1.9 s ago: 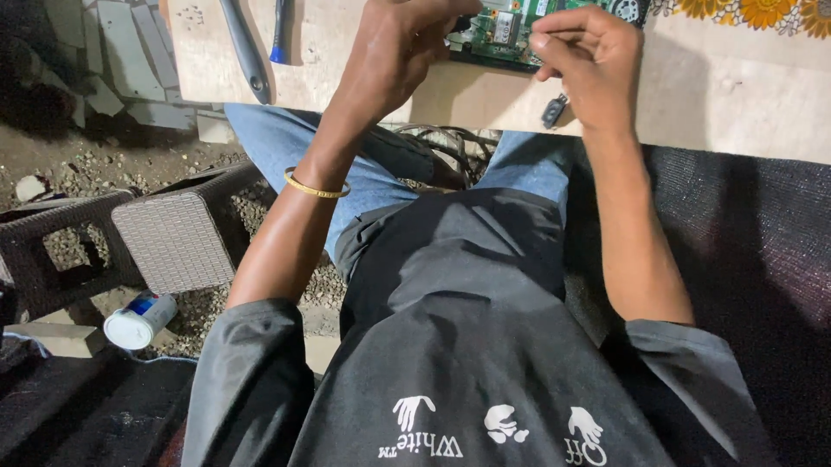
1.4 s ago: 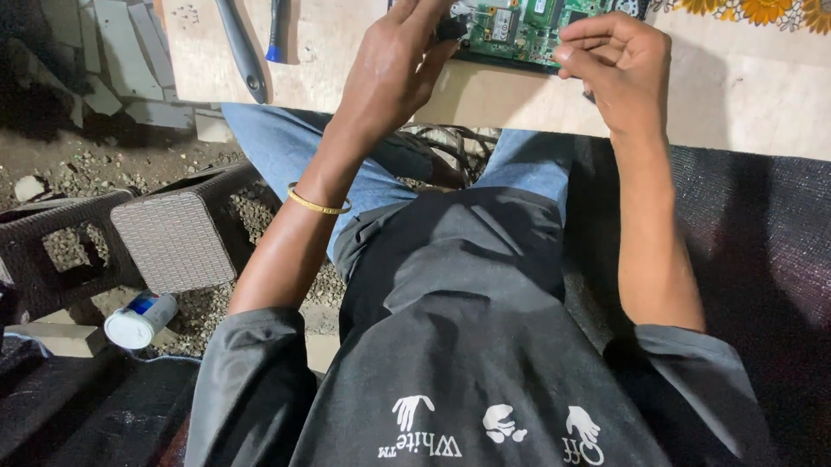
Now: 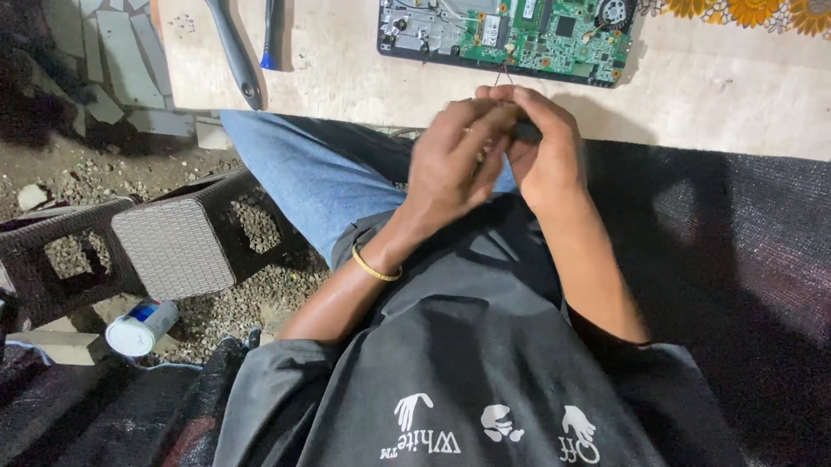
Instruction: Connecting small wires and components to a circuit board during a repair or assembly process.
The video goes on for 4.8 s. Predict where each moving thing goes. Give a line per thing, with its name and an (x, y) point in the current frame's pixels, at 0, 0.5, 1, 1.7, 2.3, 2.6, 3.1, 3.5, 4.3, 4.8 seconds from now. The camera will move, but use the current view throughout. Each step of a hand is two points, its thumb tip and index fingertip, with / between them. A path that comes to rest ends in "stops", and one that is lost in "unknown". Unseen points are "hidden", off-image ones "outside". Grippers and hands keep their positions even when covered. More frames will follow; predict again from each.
small black wired laptop speaker: hidden (427, 86) hidden hidden (421, 35) (425, 42) (441, 47) (437, 43) (443, 41) (447, 39)
small black wired laptop speaker: (526, 131) (562, 117) hidden hidden (629, 71) (617, 67) (615, 71) (579, 32) (574, 58) (521, 75)
left hand: (500, 138)/(508, 108) (455, 92)/(449, 65) (541, 4)/(533, 2) (529, 119)/(513, 77) (427, 52)/(421, 18) (439, 62)/(435, 27) (443, 62)/(444, 23) (435, 74)/(441, 21) (440, 51)/outside (435, 47)/(447, 18)
right hand: (526, 96)/(498, 93) (552, 86)/(536, 81) (522, 121)/(525, 107) (573, 66)/(522, 50) (591, 63)/(588, 61) (584, 69)/(595, 61) (575, 75)/(593, 64) (537, 40)/(539, 32) (541, 62)/(547, 59) (478, 63)/(488, 53)

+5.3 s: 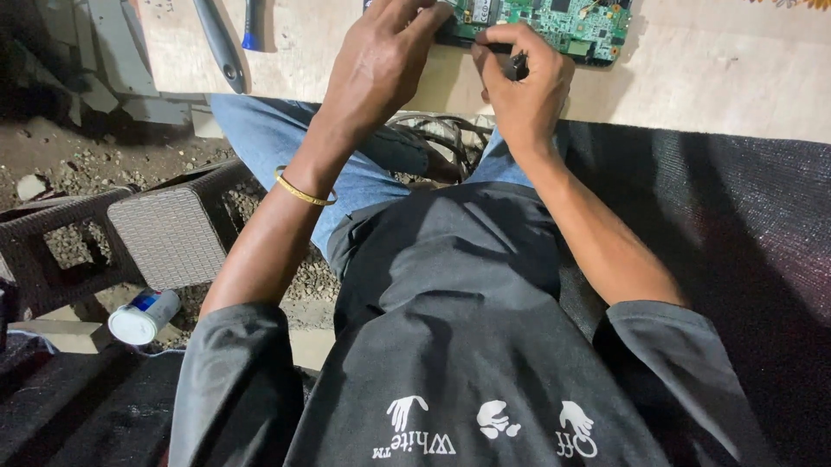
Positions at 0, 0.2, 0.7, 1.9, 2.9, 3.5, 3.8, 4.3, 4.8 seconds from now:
small black wired laptop speaker: (517, 65) (504, 62) (490, 62) (499, 52) (505, 70) (504, 61) (498, 50) (506, 42) (516, 53)
left hand: (435, 33)/(442, 8) (430, 33)/(436, 7) (417, 35)/(432, 8) (422, 56)/(414, 32) (431, 34)/(421, 18) (432, 34)/(419, 16) (430, 36)/(418, 16) (398, 59)/(397, 30) (413, 77)/(413, 43)
right hand: (475, 48)/(480, 40) (461, 47)/(469, 23) (450, 51)/(453, 17) (449, 42)/(457, 21) (463, 47)/(467, 27) (462, 43)/(464, 22) (450, 38)/(452, 17) (453, 38)/(455, 16) (468, 42)/(468, 18)

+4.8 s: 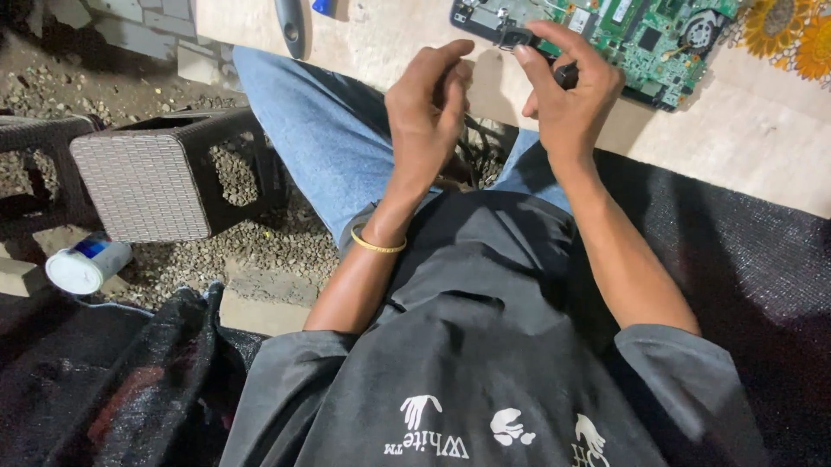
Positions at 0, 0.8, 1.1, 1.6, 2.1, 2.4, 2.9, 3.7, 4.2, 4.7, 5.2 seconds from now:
small black wired laptop speaker: (515, 38) (504, 46) (503, 49) (499, 48) (497, 59) (506, 86) (507, 91) (507, 91) (497, 68) (514, 43) (514, 24)
small black wired laptop speaker: (566, 75) (549, 90) (547, 94) (547, 84) (564, 92) (619, 96) (549, 42) (523, 45) (620, 12) (593, 55) (571, 51)
left hand: (459, 78)/(469, 44) (483, 82)/(486, 39) (484, 83)/(484, 43) (485, 61)/(484, 36) (487, 77)/(488, 49) (495, 106)/(492, 87) (499, 70)/(502, 43) (496, 51)/(492, 37) (511, 78)/(499, 56) (511, 57)/(505, 17) (488, 51)/(494, 19)
right hand: (520, 53)/(526, 29) (508, 60)/(519, 34) (506, 65)/(518, 39) (505, 66)/(515, 40) (509, 91)/(539, 27) (581, 113)/(614, 37) (525, 71)/(548, 28) (514, 66)/(526, 25) (607, 33)/(625, 8) (539, 59)/(552, 28) (523, 39)/(530, 6)

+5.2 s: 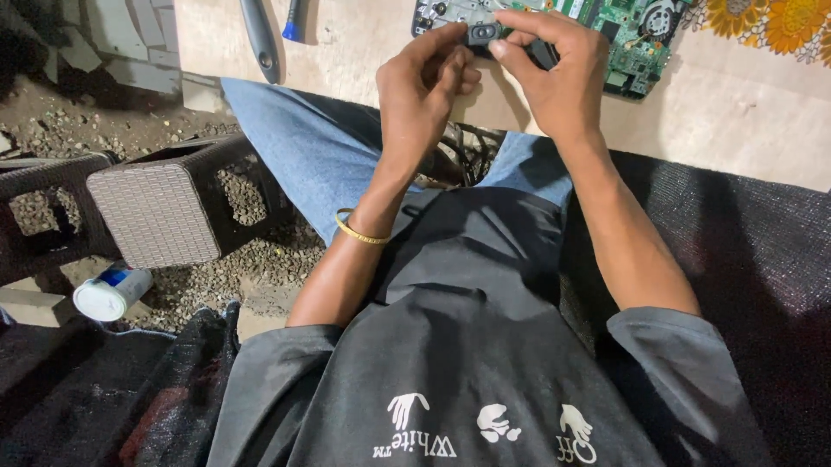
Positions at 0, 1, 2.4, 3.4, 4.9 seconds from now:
small black wired laptop speaker: (541, 53) (553, 73) (553, 68) (559, 67) (554, 50)
left hand: (462, 60)/(465, 29) (474, 40)/(479, 24) (493, 31)/(492, 15) (483, 44)/(481, 20) (478, 16)/(475, 11)
right hand: (495, 46)/(498, 14) (501, 55)/(508, 27) (503, 47)/(509, 28) (495, 60)/(504, 30) (498, 38)/(503, 15)

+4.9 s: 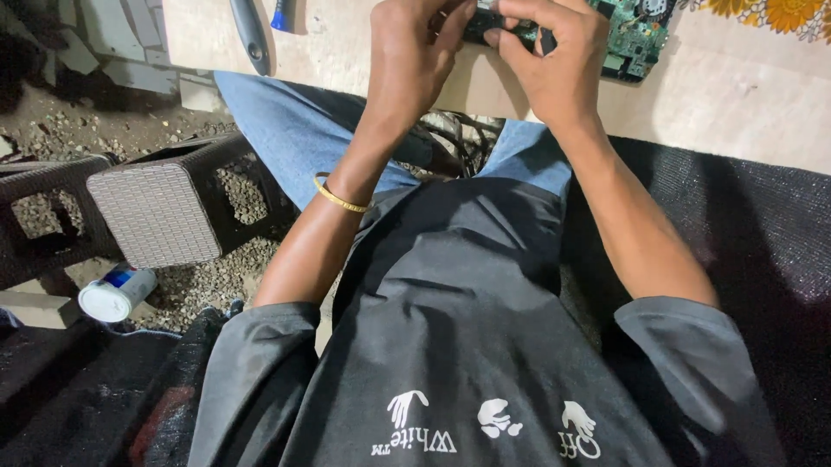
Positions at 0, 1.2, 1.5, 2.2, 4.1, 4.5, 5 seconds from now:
small black wired laptop speaker: (483, 22) (469, 19) (485, 24) (466, 26) (470, 29) stops
small black wired laptop speaker: (547, 40) (540, 47) (539, 48) (537, 55) (541, 45) (541, 40) (553, 57)
left hand: (467, 8)/(465, 3) (459, 35)/(453, 10) (475, 19)/(473, 11) (464, 38)/(456, 14) (461, 40)/(456, 19) (445, 40)/(456, 1) (478, 41)/(462, 17)

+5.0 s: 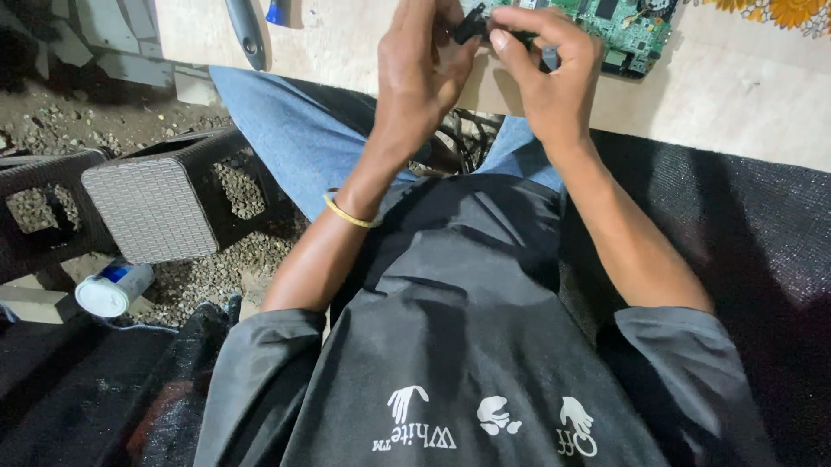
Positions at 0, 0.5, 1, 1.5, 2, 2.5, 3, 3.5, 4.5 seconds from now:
small black wired laptop speaker: (551, 57) (546, 39) (538, 36) (531, 45) (539, 47) (539, 45) (540, 42) (538, 36) (538, 18)
left hand: (475, 42)/(458, 18) (460, 47)/(454, 9) (463, 29)/outside (459, 34)/(458, 5) (452, 21)/(451, 11) (460, 21)/(452, 3) (453, 37)/(443, 10) (452, 46)/(458, 13) (446, 52)/(454, 15)
right hand: (494, 39)/(491, 15) (487, 32)/(490, 5) (486, 28)/(493, 7) (483, 33)/(485, 14) (480, 36)/(501, 27) (478, 33)/(501, 26) (486, 24)/(502, 27) (483, 24)/(501, 29) (479, 25)/(506, 21)

